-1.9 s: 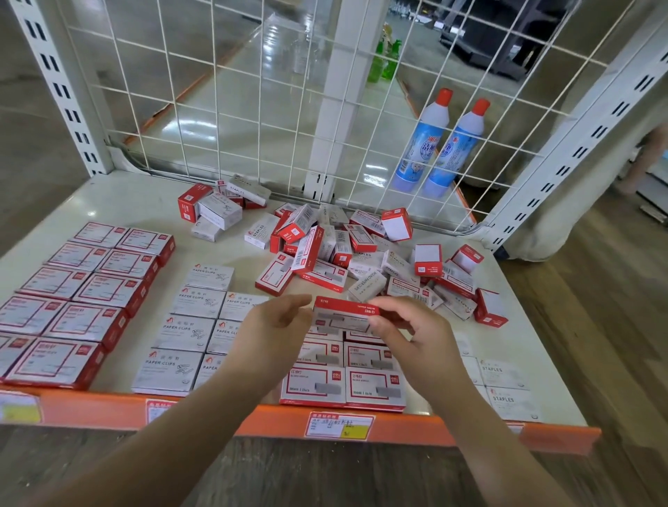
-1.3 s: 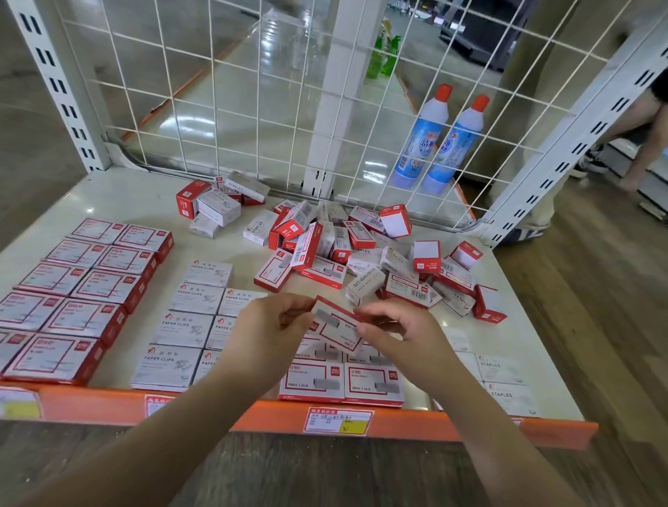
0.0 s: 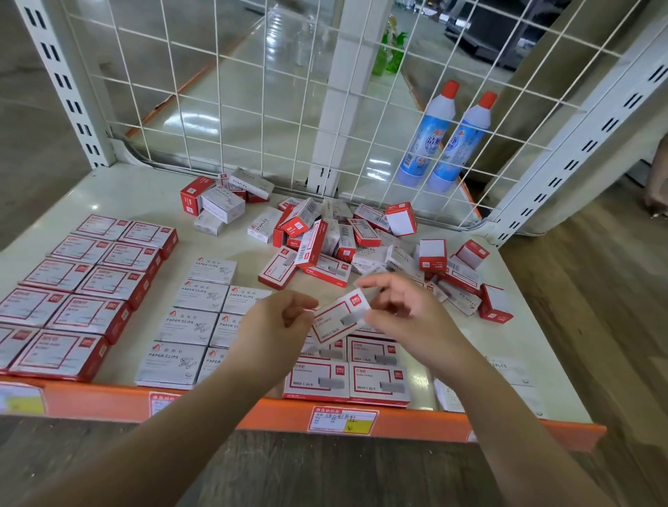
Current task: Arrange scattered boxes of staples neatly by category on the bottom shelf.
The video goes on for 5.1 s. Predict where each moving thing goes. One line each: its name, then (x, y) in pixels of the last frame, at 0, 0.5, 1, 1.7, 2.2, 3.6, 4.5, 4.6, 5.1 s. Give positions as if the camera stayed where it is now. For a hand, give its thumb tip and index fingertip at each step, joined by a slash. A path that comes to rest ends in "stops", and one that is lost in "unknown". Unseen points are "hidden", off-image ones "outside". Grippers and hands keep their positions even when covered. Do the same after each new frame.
red and white staple box: (340, 317) (342, 299) (338, 307) (326, 339) (326, 344) (330, 346) (337, 347) stops
left hand: (309, 305)/(319, 300) (319, 306)/(326, 296) (304, 311)/(314, 296) (299, 333)/(301, 302) (310, 347)/(311, 320) (340, 364)/(342, 309) (343, 385)/(346, 313) stops
right hand: (358, 309)/(351, 283) (358, 317)/(359, 283) (352, 324)/(354, 288) (340, 345)/(336, 309) (335, 355)/(331, 316) (357, 363)/(347, 321) (360, 391)/(348, 348) stops

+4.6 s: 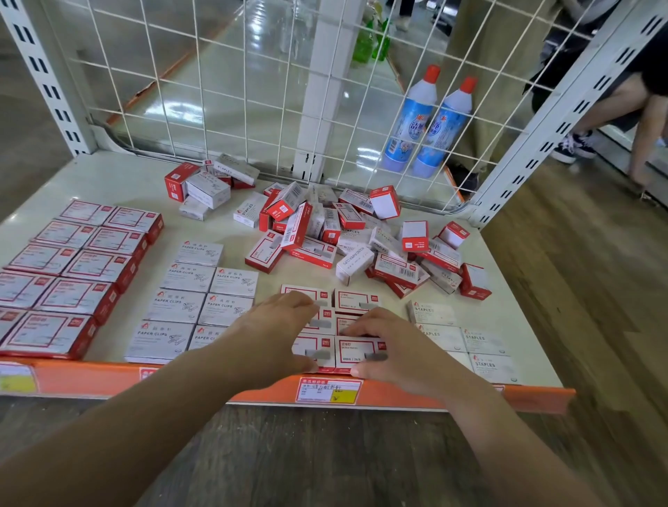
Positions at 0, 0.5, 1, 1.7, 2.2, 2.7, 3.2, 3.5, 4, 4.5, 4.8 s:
left hand: (328, 357)/(331, 291) (327, 358)/(333, 292) (328, 358)/(334, 291) (331, 361)/(332, 296) (328, 297)/(321, 268) (331, 296)/(321, 296) (331, 300)/(327, 282) (330, 297)/(326, 281) (314, 284)/(319, 272) (295, 277)/(303, 266) (292, 281)/(300, 269)
right hand: (344, 364)/(333, 324) (344, 363)/(333, 326) (344, 366)/(333, 326) (343, 362)/(334, 323) (368, 298)/(363, 274) (356, 296)/(351, 286) (354, 298)/(349, 287) (356, 294)/(354, 282) (363, 264)/(357, 228) (365, 263)/(367, 252) (367, 266)/(363, 247)

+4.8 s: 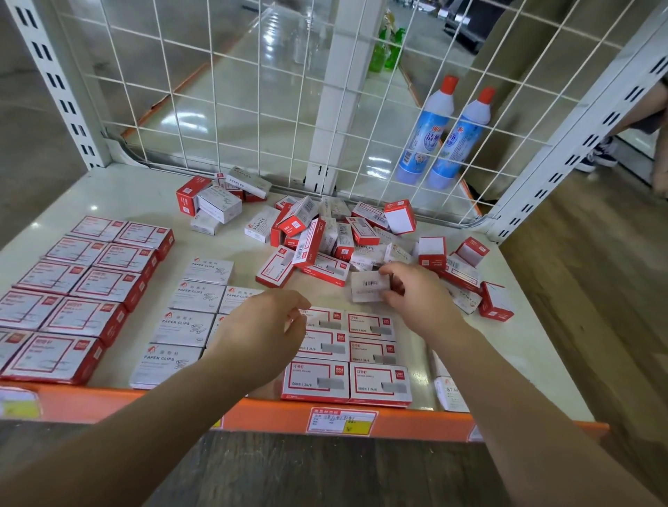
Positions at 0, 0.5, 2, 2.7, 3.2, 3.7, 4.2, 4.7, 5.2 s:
white paper clip box: (369, 285) (369, 288) (331, 314) (311, 294) (299, 284) (263, 275) (253, 272) (253, 263) (243, 272)
left hand: (304, 303)/(313, 289) (327, 311)/(333, 293) (309, 300)/(319, 298) (285, 300)/(289, 282) (267, 292)/(270, 265) (229, 288)/(241, 260) (225, 291)/(241, 267) stops
right hand: (382, 285)/(378, 265) (372, 292)/(374, 279) (347, 296)/(337, 281) (324, 312)/(329, 278) (313, 305)/(315, 272) (283, 273)/(286, 269) (276, 267)/(275, 275) (272, 265)/(277, 267) (261, 269)/(263, 252)

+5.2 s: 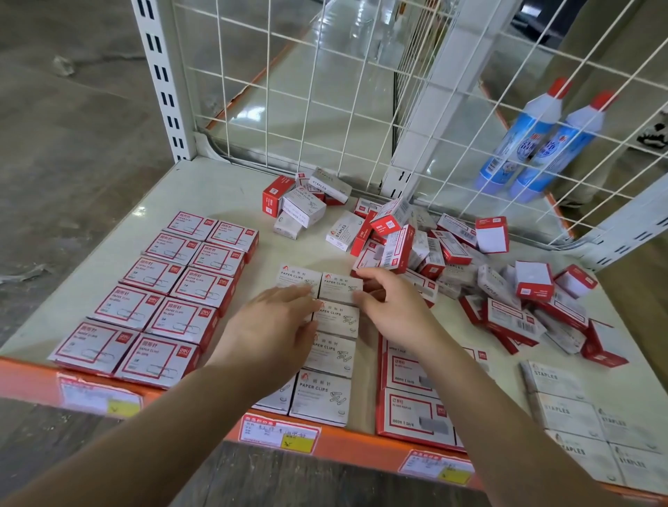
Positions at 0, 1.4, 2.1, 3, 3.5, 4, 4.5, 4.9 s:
red and white staple box: (397, 248) (396, 251) (416, 304) (386, 339) (395, 333) (406, 319) (410, 324) (424, 327)
left hand: (322, 308)/(330, 282) (357, 305)/(358, 278) (386, 300)/(380, 262) (351, 316)/(356, 331) (363, 317)/(372, 304) (378, 327)/(377, 311) (377, 332)/(374, 308) (390, 334)/(381, 307)
right hand: (351, 284)/(350, 263) (395, 260)/(401, 276) (445, 306)/(442, 306) (401, 364)/(401, 344) (413, 337)/(408, 306) (424, 335)/(421, 287) (431, 348)/(426, 296) (446, 351)/(441, 301)

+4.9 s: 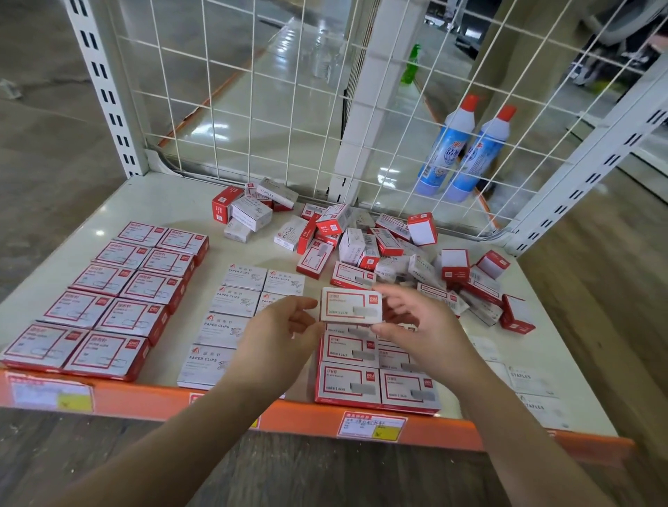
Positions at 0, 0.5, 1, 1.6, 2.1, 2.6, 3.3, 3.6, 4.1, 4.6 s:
red and white staple box: (351, 305) (403, 319) (405, 348) (403, 353) stops
red and white staple box: (433, 295) (433, 295) (433, 295) (433, 295) (433, 295) (433, 295) (433, 295) (437, 301) (439, 301) (393, 315)
left hand: (322, 314)/(316, 293) (380, 347)/(382, 315) (384, 355)/(387, 328) (378, 358)/(380, 313) (377, 360)/(376, 313) (379, 360)/(375, 314) (411, 352)/(412, 323) (415, 344)/(412, 325) (394, 335)/(396, 310) (365, 305)/(361, 297)
right hand: (371, 325)/(366, 283) (420, 336)/(412, 307) (423, 363)/(410, 336) (403, 358)/(396, 329) (401, 363)/(392, 333) (402, 365)/(391, 334) (448, 315)/(445, 290) (448, 316)/(450, 287) (444, 314)/(447, 300) (402, 329)/(409, 302)

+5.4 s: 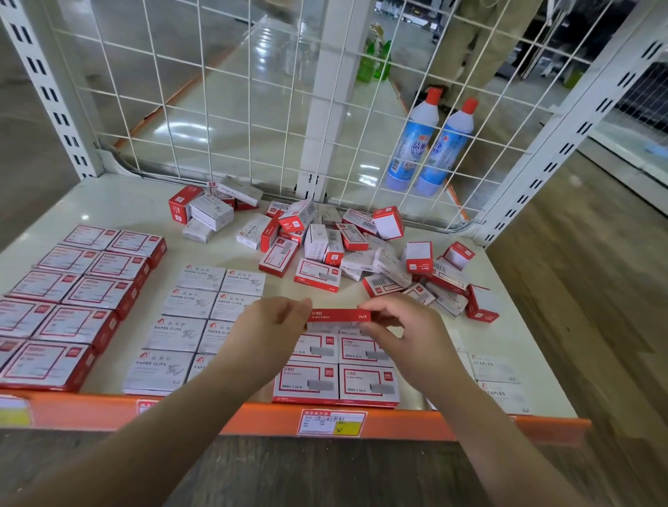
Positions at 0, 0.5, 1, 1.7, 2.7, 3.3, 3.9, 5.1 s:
red and white staple box: (338, 317) (329, 322) (332, 319) (338, 305) (321, 294) (313, 297) stops
left hand: (311, 295)/(311, 323) (303, 312)/(302, 307) (304, 313)/(303, 292) (312, 312)/(314, 290) (305, 309)/(309, 293) (314, 307)/(307, 292) (317, 304)/(312, 292) (323, 305)/(318, 288)
right hand: (356, 317)/(349, 305) (345, 335)/(340, 310) (339, 337)/(342, 301) (351, 314)/(352, 275) (328, 301)/(331, 276) (324, 312)/(325, 280) (323, 311)/(322, 279) (331, 288)/(333, 271)

